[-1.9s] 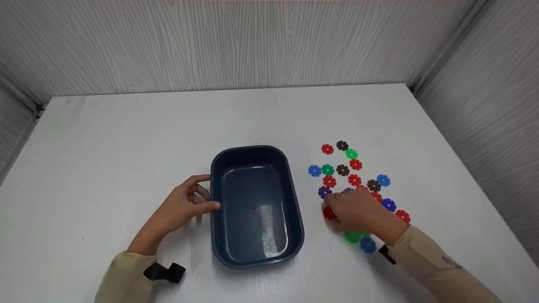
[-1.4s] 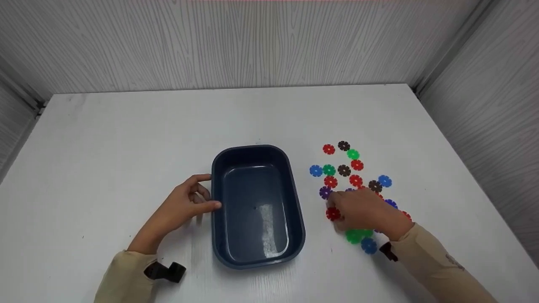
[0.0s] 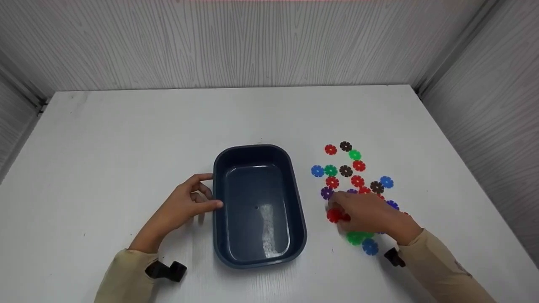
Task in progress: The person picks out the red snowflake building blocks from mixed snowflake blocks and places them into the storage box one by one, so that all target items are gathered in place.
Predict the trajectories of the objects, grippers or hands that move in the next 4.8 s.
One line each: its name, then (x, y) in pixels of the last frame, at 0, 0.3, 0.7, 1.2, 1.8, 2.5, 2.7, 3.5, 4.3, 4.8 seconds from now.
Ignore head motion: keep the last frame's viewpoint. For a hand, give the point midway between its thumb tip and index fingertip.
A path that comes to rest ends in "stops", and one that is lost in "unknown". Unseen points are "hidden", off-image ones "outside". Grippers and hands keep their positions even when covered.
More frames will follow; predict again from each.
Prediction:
red snowflake block: (334, 215) (333, 216) (330, 221) (330, 221) (330, 222) (330, 222) (329, 222) (329, 220) (326, 219) (309, 206)
right hand: (331, 217) (330, 218) (330, 219) (328, 221) (327, 222) (328, 223) (327, 221) (325, 221) (323, 219) (307, 205)

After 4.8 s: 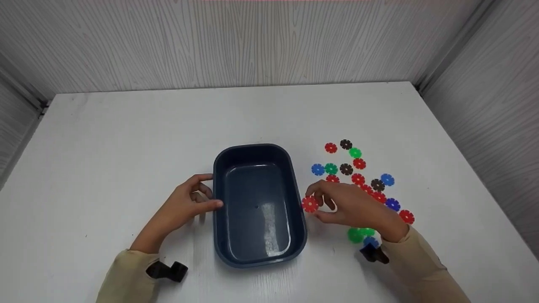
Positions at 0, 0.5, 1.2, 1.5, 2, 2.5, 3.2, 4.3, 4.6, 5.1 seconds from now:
red snowflake block: (310, 205) (283, 205) (268, 223) stops
red snowflake block: hidden hidden (353, 220) (353, 220) (353, 220) (353, 219) (350, 216) (343, 207) (330, 197) (307, 204)
right hand: (307, 203) (282, 202) (301, 194) (327, 194) (351, 209) (350, 217) (348, 214) (341, 207) (330, 197) (306, 202)

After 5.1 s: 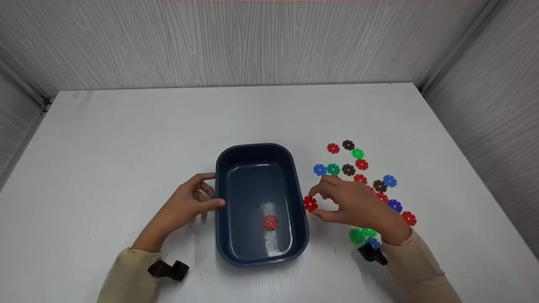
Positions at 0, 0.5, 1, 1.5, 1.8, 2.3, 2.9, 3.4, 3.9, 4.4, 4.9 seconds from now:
red snowflake block: (310, 204) (291, 198) (273, 205) (278, 204) stops
right hand: (308, 202) (291, 196) (277, 187) (313, 172) (329, 171) (331, 176) (334, 180) (335, 181) stops

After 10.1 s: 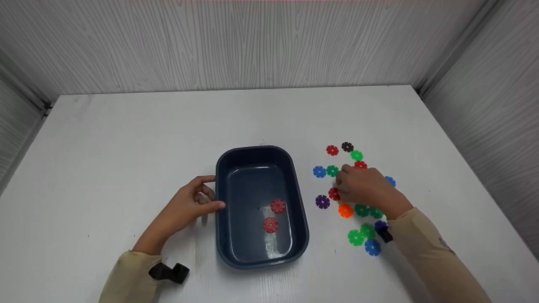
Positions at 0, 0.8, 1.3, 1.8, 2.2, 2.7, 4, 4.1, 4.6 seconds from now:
red snowflake block: (334, 194) (335, 194) (335, 194) (336, 193) (336, 194) (338, 194) (336, 190) (332, 187) (307, 190)
right hand: (337, 190) (333, 192) (332, 194) (332, 194) (332, 193) (333, 194) (331, 191) (327, 189) (304, 189)

